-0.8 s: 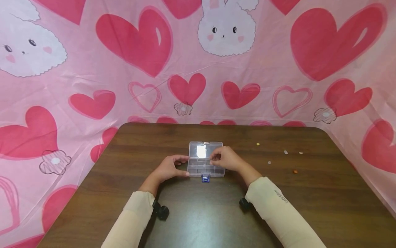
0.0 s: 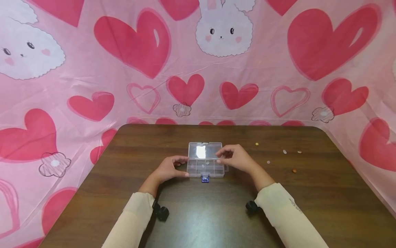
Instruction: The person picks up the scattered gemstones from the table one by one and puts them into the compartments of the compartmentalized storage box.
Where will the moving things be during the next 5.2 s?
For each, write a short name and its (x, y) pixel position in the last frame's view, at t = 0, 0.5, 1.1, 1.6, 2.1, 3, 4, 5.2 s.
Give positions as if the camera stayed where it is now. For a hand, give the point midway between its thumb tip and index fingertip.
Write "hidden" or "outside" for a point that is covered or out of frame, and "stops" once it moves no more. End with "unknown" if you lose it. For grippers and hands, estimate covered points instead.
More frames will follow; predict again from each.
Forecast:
right hand: (217, 160) (227, 160) (241, 163) (251, 163) (261, 162) (282, 164) (299, 168) (298, 171)

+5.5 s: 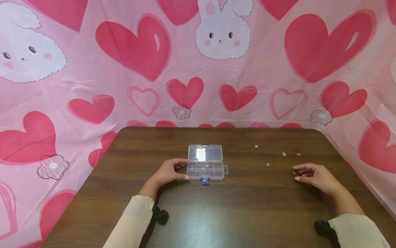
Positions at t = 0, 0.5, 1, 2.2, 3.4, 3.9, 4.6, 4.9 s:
orange gemstone: (294, 173) (294, 173) (294, 172) (280, 166) (267, 167) (259, 168) (250, 166) (246, 164)
right hand: (297, 175) (295, 175) (295, 174) (281, 168) (267, 169) (258, 170) (249, 169) (246, 167)

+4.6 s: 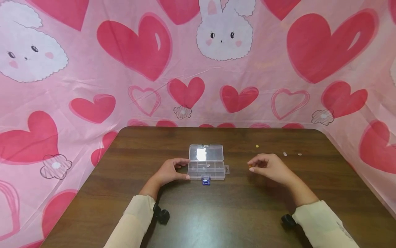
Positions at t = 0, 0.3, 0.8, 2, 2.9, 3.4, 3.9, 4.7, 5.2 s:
orange gemstone: (251, 166) (247, 164) (240, 162) (216, 165) (202, 167) (197, 169) hidden hidden hidden
right hand: (250, 169) (246, 168) (240, 165) (215, 167) (201, 170) (196, 172) (197, 171) (210, 168) (215, 170)

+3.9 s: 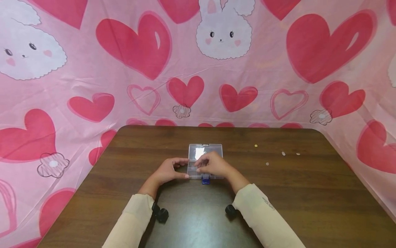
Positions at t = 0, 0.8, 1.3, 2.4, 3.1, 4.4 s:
right hand: (196, 170) (209, 168) (213, 169) (233, 166) (243, 162) (271, 162)

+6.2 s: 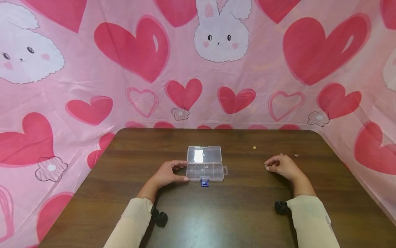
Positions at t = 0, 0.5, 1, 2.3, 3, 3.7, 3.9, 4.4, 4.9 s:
small gray gemstone: (266, 165) (267, 167) (265, 167) (253, 159) (247, 159) (237, 161) (233, 162) (224, 163) (220, 162)
right hand: (268, 168) (268, 169) (267, 170) (253, 160) (247, 160) (238, 163) (235, 163) (225, 166) (220, 164)

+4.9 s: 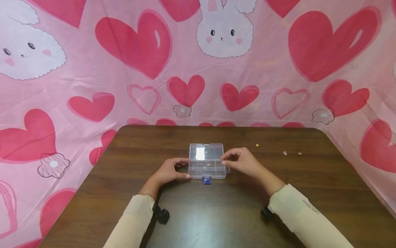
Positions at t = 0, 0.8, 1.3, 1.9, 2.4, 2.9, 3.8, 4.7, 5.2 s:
small gray gemstone: (222, 161) (210, 163) (204, 167) (204, 169) hidden hidden hidden hidden hidden
right hand: (222, 162) (209, 166) (203, 170) (203, 173) (205, 169) (212, 166) (228, 162) (242, 156) (250, 151)

